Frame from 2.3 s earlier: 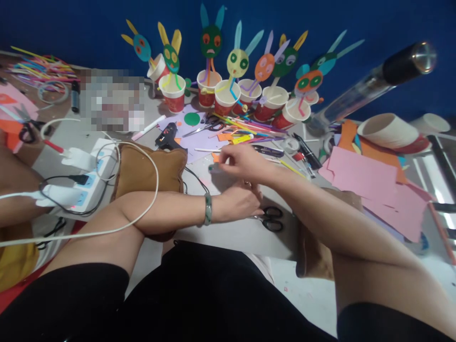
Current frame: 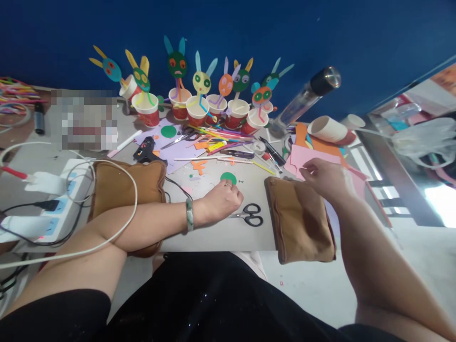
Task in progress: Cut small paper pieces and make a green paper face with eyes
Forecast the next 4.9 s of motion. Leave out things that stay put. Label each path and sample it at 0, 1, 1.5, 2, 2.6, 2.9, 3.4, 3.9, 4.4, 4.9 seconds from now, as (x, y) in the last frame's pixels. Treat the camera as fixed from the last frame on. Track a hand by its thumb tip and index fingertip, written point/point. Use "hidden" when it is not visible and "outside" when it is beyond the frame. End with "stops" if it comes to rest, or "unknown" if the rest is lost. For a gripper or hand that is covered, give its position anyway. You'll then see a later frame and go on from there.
yellow glue stick: (217, 145) (217, 145) (217, 145) (213, 146) (234, 144) (240, 159) (244, 155) (240, 163) stops
right hand: (301, 170)/(303, 170) (254, 156)/(252, 156) (281, 161)/(278, 161) (218, 146)/(217, 144) (229, 148)/(232, 143) (238, 153)/(241, 165) (242, 151)/(245, 158) (235, 163)/(239, 162) (239, 150)/(240, 165) (234, 166)/(236, 164)

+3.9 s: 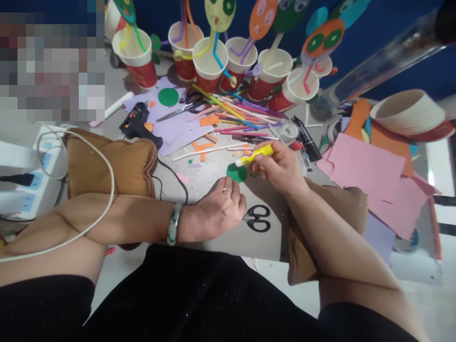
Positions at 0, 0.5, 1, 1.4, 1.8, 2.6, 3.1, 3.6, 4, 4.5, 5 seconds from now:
yellow glue stick: (255, 156) (253, 156) (252, 157) (246, 165) (242, 167) (243, 169) (243, 170) (244, 169) (245, 167) (249, 165) (259, 165)
right hand: (249, 153)/(255, 151) (258, 135)/(255, 157) (246, 156)/(250, 153) (241, 171)/(241, 164) (237, 173)/(237, 168) (236, 172)/(238, 168) (236, 174)/(238, 169) (237, 172)/(239, 167) (238, 172)/(240, 167) (244, 167)/(247, 163) (253, 167)/(256, 163)

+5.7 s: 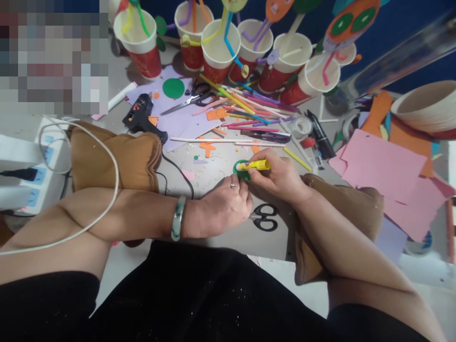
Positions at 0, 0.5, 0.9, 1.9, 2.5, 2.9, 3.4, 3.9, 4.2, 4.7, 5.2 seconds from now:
yellow glue stick: (254, 165) (254, 165) (259, 164) (252, 165) (269, 161) (265, 164) (263, 165) (263, 166) (263, 165) (264, 165) (278, 158)
right hand: (248, 169)/(248, 163) (248, 168)/(249, 163) (252, 167)/(253, 163) (245, 170)/(245, 165) (262, 164)/(265, 160) (259, 167)/(261, 164) (257, 168)/(258, 164) (257, 169)/(259, 164) (257, 167)/(258, 163) (258, 168)/(259, 163) (270, 160)/(274, 158)

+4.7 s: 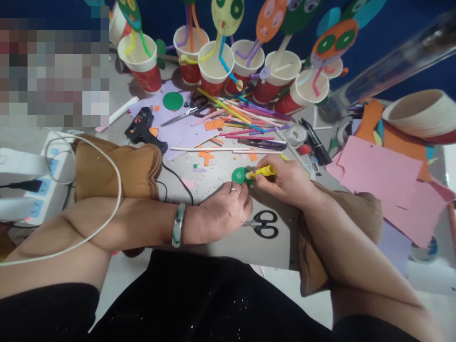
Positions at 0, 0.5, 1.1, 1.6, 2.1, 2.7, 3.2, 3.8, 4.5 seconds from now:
yellow glue stick: (261, 172) (274, 165) (259, 173) (259, 174) (267, 170) (260, 174) (262, 173) (251, 172) (278, 150)
right hand: (256, 175)/(257, 171) (267, 168)/(270, 165) (255, 175)/(257, 173) (256, 176)/(257, 173) (262, 173)/(265, 170) (255, 177)/(256, 174) (257, 175)/(260, 172) (246, 176)/(246, 172) (273, 150)/(282, 148)

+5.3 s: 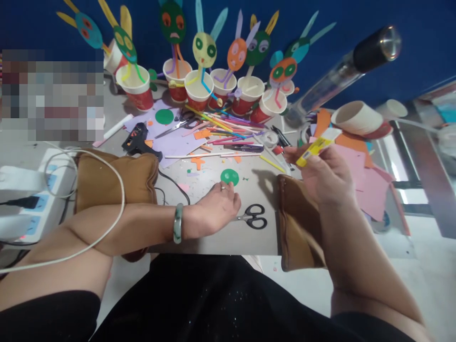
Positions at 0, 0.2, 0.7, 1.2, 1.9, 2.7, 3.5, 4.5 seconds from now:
yellow glue stick: (317, 148) (285, 167) (279, 158) stops
small pink paper eye piece: (184, 187) (184, 187) (184, 187) (184, 187) (183, 180) (188, 178) (225, 177) (224, 176)
right hand: (301, 156)/(303, 150) (274, 169)/(280, 168) (270, 165)/(275, 161) (282, 158)/(295, 142) (190, 184)/(187, 183) (189, 178)/(191, 181) (222, 175)/(229, 168) (220, 175)/(226, 167)

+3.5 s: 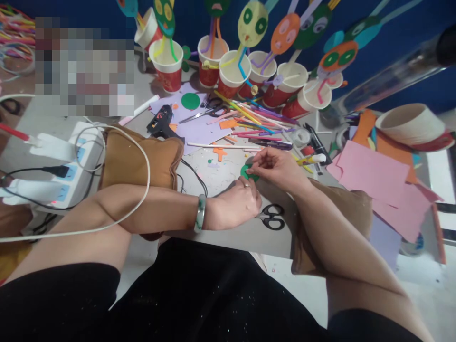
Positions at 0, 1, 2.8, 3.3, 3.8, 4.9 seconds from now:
small pink paper eye piece: hidden hidden (195, 168) (245, 160) (262, 173) (256, 173)
right hand: (246, 170)/(254, 163) (243, 170)/(250, 162) (200, 170)/(202, 175) (243, 159)/(245, 161) (260, 168)/(268, 171) (253, 173)/(261, 158)

